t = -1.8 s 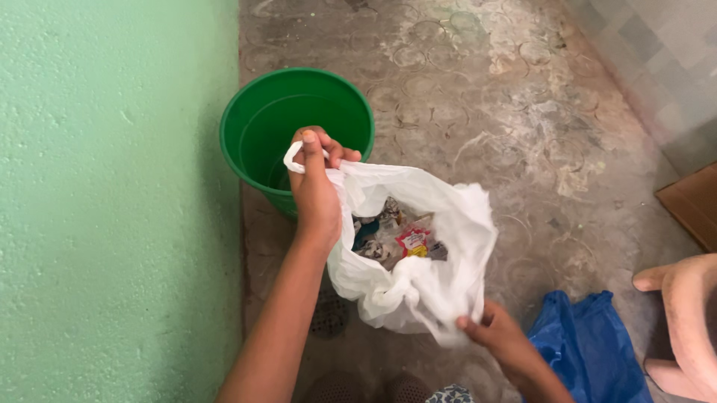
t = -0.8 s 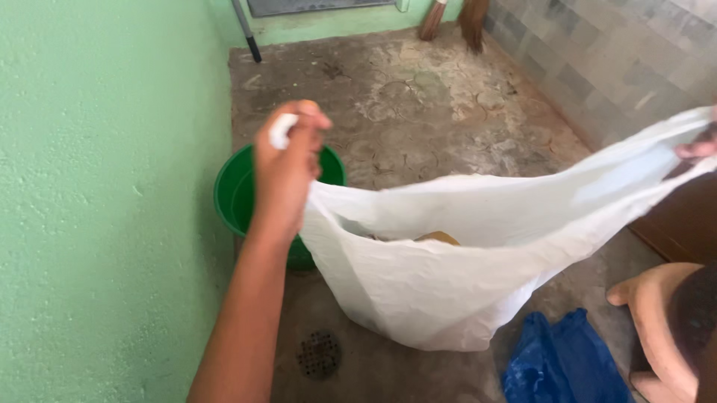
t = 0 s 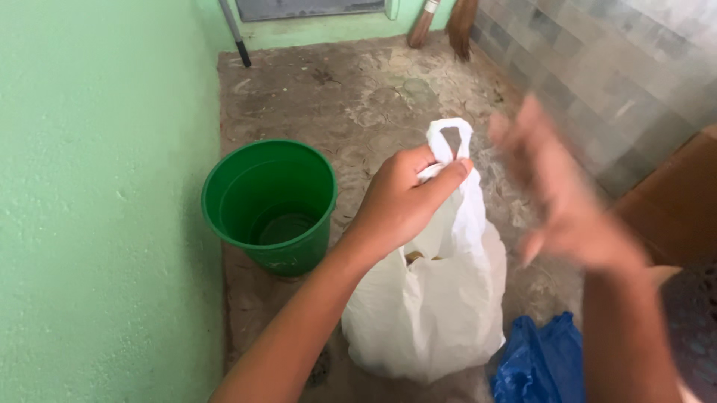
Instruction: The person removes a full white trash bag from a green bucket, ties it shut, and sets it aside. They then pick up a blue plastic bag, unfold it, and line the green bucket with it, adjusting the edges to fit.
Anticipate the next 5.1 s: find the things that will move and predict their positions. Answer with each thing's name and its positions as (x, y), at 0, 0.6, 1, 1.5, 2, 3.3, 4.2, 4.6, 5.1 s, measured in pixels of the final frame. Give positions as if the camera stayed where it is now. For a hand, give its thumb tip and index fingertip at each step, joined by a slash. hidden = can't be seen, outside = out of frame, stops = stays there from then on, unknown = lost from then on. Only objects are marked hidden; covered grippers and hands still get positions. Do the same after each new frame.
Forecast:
white plastic trash bag: (428, 293) (395, 285) (410, 293) (403, 292) (403, 284) (398, 308) (395, 303) (390, 303) (376, 315)
left hand: (468, 167)/(475, 170) (381, 91)/(382, 81) (436, 88)/(435, 76) (414, 259)/(394, 192) (369, 229)/(376, 227) (398, 256)/(395, 217) (394, 254)/(388, 248) (391, 264)/(396, 247) (395, 268)/(403, 238)
right hand: (528, 251)/(535, 103) (490, 203)/(482, 208) (405, 234)/(416, 194) (403, 221)/(401, 210) (420, 234)/(430, 178) (402, 257)/(404, 249) (407, 252)/(397, 238) (397, 254)/(394, 232) (388, 267)/(380, 253)

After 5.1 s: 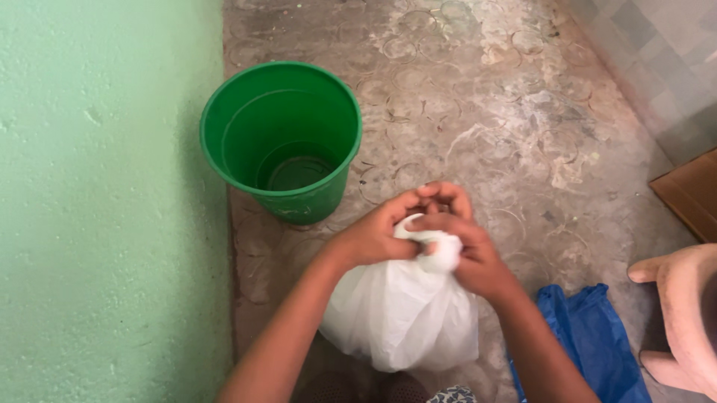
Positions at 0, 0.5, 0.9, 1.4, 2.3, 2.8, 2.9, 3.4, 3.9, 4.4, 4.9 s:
white plastic trash bag: (401, 305) (417, 271) (415, 242) (406, 244) (422, 257) (420, 275) (408, 280) (402, 292) (415, 276) (431, 261) (573, 187)
left hand: (426, 251)/(438, 216) (446, 222)/(433, 199) (398, 215)/(387, 219) (349, 229)/(350, 220) (422, 245)/(426, 188) (409, 195)/(419, 204) (406, 189)/(419, 205) (418, 210)/(429, 206) (250, 143)/(268, 180) (148, 162)/(175, 186) (183, 157)/(200, 181)
right hand: (420, 250)/(413, 233) (543, 167)/(501, 213) (524, 194)/(511, 224) (509, 223)/(494, 221) (445, 222)/(453, 211) (474, 232)/(479, 159) (423, 288)/(438, 186) (400, 265)/(409, 222) (397, 250)/(399, 236) (459, 217)/(464, 189) (633, 141)/(662, 137)

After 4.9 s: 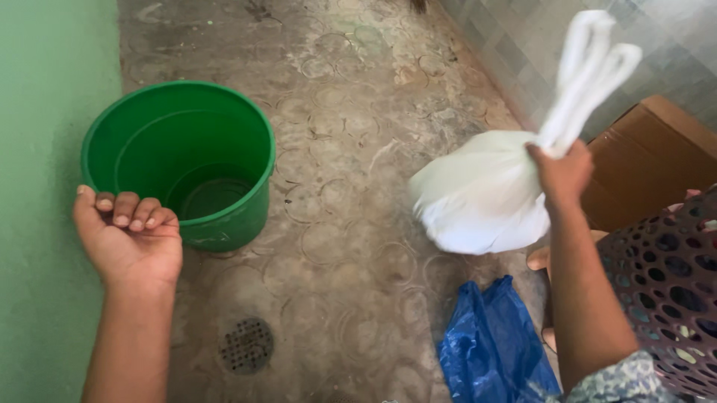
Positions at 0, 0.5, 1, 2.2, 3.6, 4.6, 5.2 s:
white plastic trash bag: (487, 190) (505, 193) (490, 181) stops
green plastic bucket: (183, 163) (183, 163) (183, 163) (285, 183) (296, 164) stops
blue plastic bag: (491, 345) (491, 345) (491, 345) (405, 280) (442, 116) (248, 118) (244, 176)
left hand: (82, 185)/(106, 211) (91, 190)/(112, 218) (101, 222)/(62, 221) (227, 229)/(212, 210) (302, 226)/(298, 197) (336, 277)/(340, 274) (269, 179)/(153, 127)
right hand: (529, 148)/(550, 144) (553, 171)/(562, 177) (459, 362)/(484, 316) (436, 285)/(439, 281) (555, 170)/(580, 145) (434, 183)/(438, 165) (415, 225)/(409, 227)

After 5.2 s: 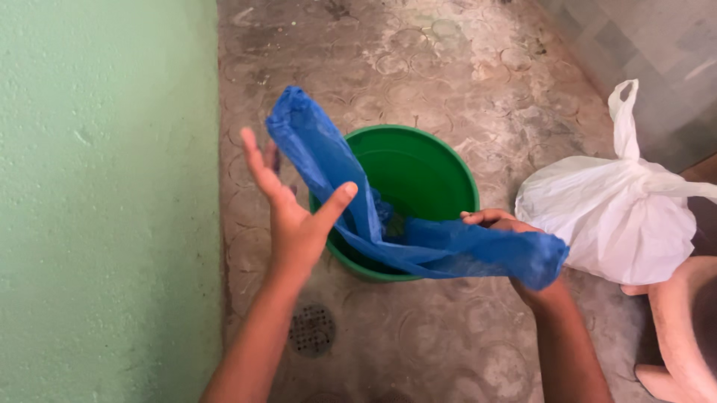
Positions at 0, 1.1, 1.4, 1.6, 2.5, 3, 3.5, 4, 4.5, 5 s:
green plastic bucket: (401, 196) (401, 196) (401, 196) (401, 196) (401, 196) (401, 196) (401, 196) (392, 221) (389, 263) (392, 251)
blue plastic bag: (398, 235) (400, 228) (397, 233) (402, 248) (397, 225) (403, 229) (396, 217) (396, 230) (393, 268) (394, 252)
left hand: (349, 188)/(248, 133) (297, 203)/(283, 172) (275, 234)/(260, 175) (300, 263)/(275, 191) (304, 221)/(289, 183) (339, 228)/(329, 180) (332, 163)/(324, 154) (333, 160)/(323, 162) (339, 182)/(318, 199) (307, 195)/(318, 206)
right hand: (493, 244)/(484, 245) (431, 262)/(416, 235) (468, 293)/(475, 207) (467, 314)/(482, 239) (485, 218)/(488, 215) (447, 204)/(468, 169) (435, 159)/(444, 141) (438, 156)/(440, 149) (439, 179)/(450, 177) (458, 200)/(449, 194)

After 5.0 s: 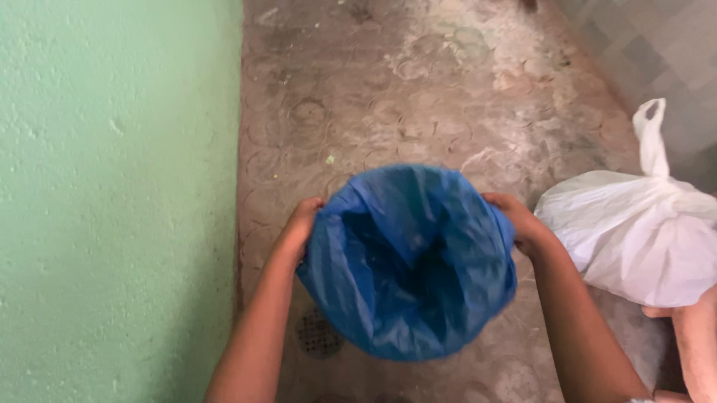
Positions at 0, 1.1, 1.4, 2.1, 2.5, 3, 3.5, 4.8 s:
green plastic bucket: (409, 262) (387, 214) (381, 209) (378, 209) (406, 233) (424, 273) (422, 269) (416, 278)
blue plastic bag: (409, 262) (387, 212) (381, 208) (377, 207) (406, 231) (429, 277) (429, 277) (417, 282)
left hand: (324, 201)/(334, 212) (297, 223)/(305, 220) (298, 235)/(300, 221) (290, 202)/(270, 186) (330, 228)/(338, 197) (348, 255)/(343, 186) (343, 255)/(355, 193) (354, 252)/(369, 200)
right hand: (476, 213)/(467, 206) (469, 228)/(457, 230) (461, 228)/(455, 214) (448, 227)/(448, 222) (385, 266)/(382, 249) (399, 231)/(403, 223) (370, 257)/(369, 237) (396, 216)/(400, 182)

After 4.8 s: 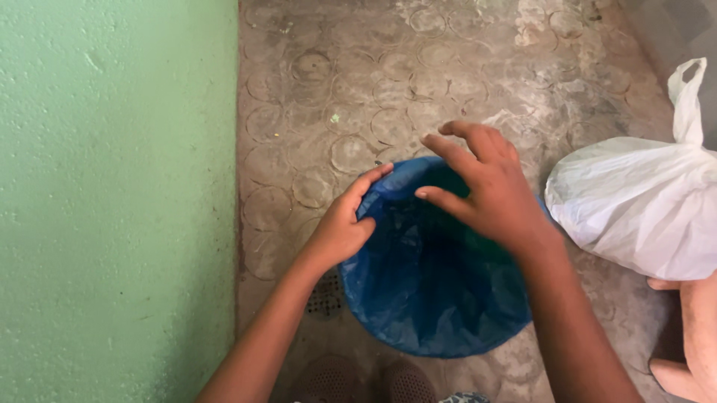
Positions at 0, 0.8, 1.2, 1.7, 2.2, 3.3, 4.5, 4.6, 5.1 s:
green plastic bucket: (441, 257) (448, 257) (449, 254) (444, 268) (442, 266) (455, 260) (418, 210) (409, 205) (406, 189)
blue plastic bag: (439, 260) (445, 257) (446, 254) (443, 270) (441, 268) (455, 263) (418, 208) (409, 204) (406, 188)
left hand: (369, 223)/(390, 166) (353, 202)/(353, 205) (327, 209)/(331, 211) (391, 203)/(407, 179) (377, 183)/(393, 162) (393, 215)/(414, 172) (335, 172)/(337, 148) (327, 171)/(326, 145) (320, 154)/(304, 134)
right hand: (426, 189)/(435, 149) (455, 159)/(461, 153) (466, 155)/(471, 150) (433, 183)/(437, 171) (424, 180)/(429, 164) (430, 251)/(435, 221) (514, 195)/(495, 192) (514, 189)/(488, 188) (487, 197)/(486, 180)

